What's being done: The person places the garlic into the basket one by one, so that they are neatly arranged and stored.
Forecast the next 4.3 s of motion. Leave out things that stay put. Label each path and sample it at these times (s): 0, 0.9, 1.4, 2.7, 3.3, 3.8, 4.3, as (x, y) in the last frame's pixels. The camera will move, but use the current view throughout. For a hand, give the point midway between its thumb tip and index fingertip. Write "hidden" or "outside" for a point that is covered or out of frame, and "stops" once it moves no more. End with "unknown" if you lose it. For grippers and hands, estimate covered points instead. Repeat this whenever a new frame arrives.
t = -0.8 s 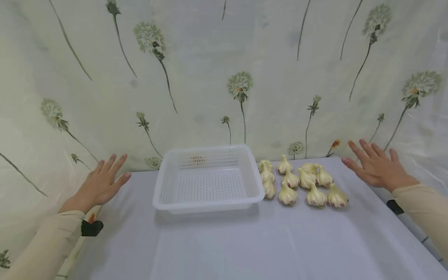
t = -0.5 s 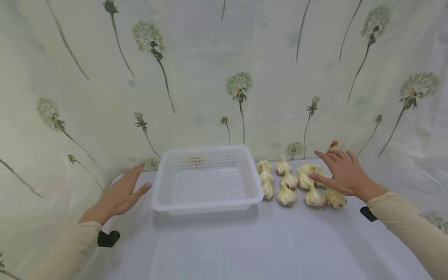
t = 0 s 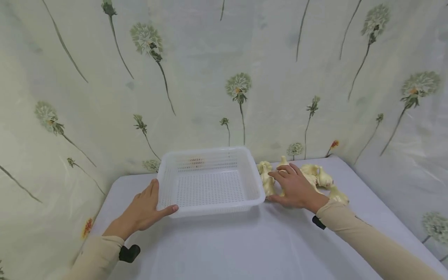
garlic bulb: (269, 191) (268, 190) (268, 191) (225, 158) (207, 162) (194, 168) (185, 173)
right hand: (275, 184) (273, 189) (273, 191) (235, 157) (216, 161) (203, 168) (194, 172)

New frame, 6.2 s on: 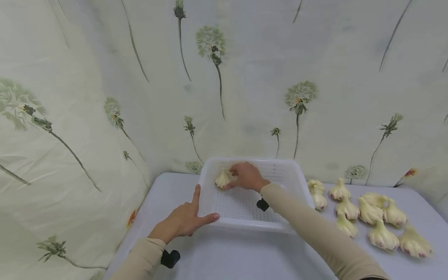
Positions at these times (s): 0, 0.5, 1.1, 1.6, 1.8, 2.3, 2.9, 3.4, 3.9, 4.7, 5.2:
garlic bulb: (346, 226) (346, 226) (346, 226) (346, 226) (346, 226) (343, 232) (343, 232) (343, 200) (317, 174) (273, 168) (248, 174)
right hand: (236, 177) (271, 170) (329, 186) (350, 215) (352, 223) (348, 228) (348, 231) (347, 202) (326, 175) (283, 169) (258, 175)

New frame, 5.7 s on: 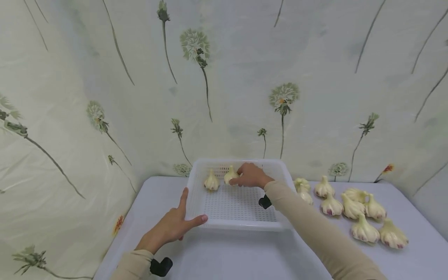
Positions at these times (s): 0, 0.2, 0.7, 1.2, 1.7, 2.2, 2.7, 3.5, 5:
right hand: (241, 182) (241, 185) (239, 186) (240, 186) (250, 176) (287, 173) (336, 191) (372, 227) (367, 230)

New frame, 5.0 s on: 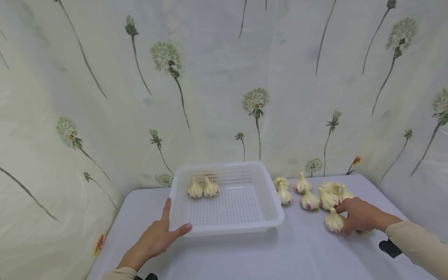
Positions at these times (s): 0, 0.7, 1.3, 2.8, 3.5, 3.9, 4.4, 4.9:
garlic bulb: (335, 222) (319, 193) (274, 176) (227, 181) (225, 186) stops
right hand: (341, 220) (323, 193) (281, 176) (236, 181) (236, 187) (236, 187) (241, 184) (257, 173)

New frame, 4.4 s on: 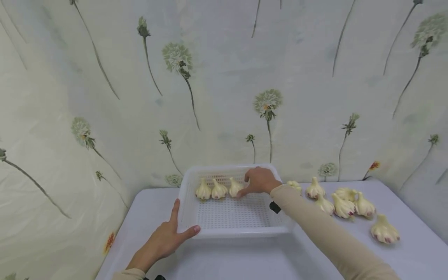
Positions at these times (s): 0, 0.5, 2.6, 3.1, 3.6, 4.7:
garlic bulb: (385, 231) hidden hidden (385, 230) (383, 219) (285, 173)
right hand: (250, 187) (267, 176) unknown

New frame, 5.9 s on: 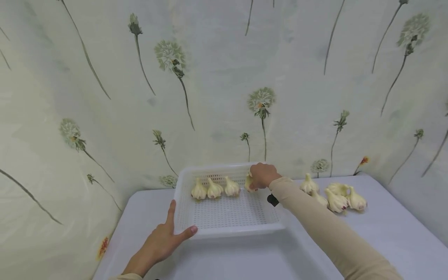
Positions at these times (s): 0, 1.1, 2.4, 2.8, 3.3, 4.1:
garlic bulb: (251, 182) (250, 186) (255, 192) stops
right hand: (261, 183) (262, 184) (303, 193) (297, 197) (291, 198) (295, 202)

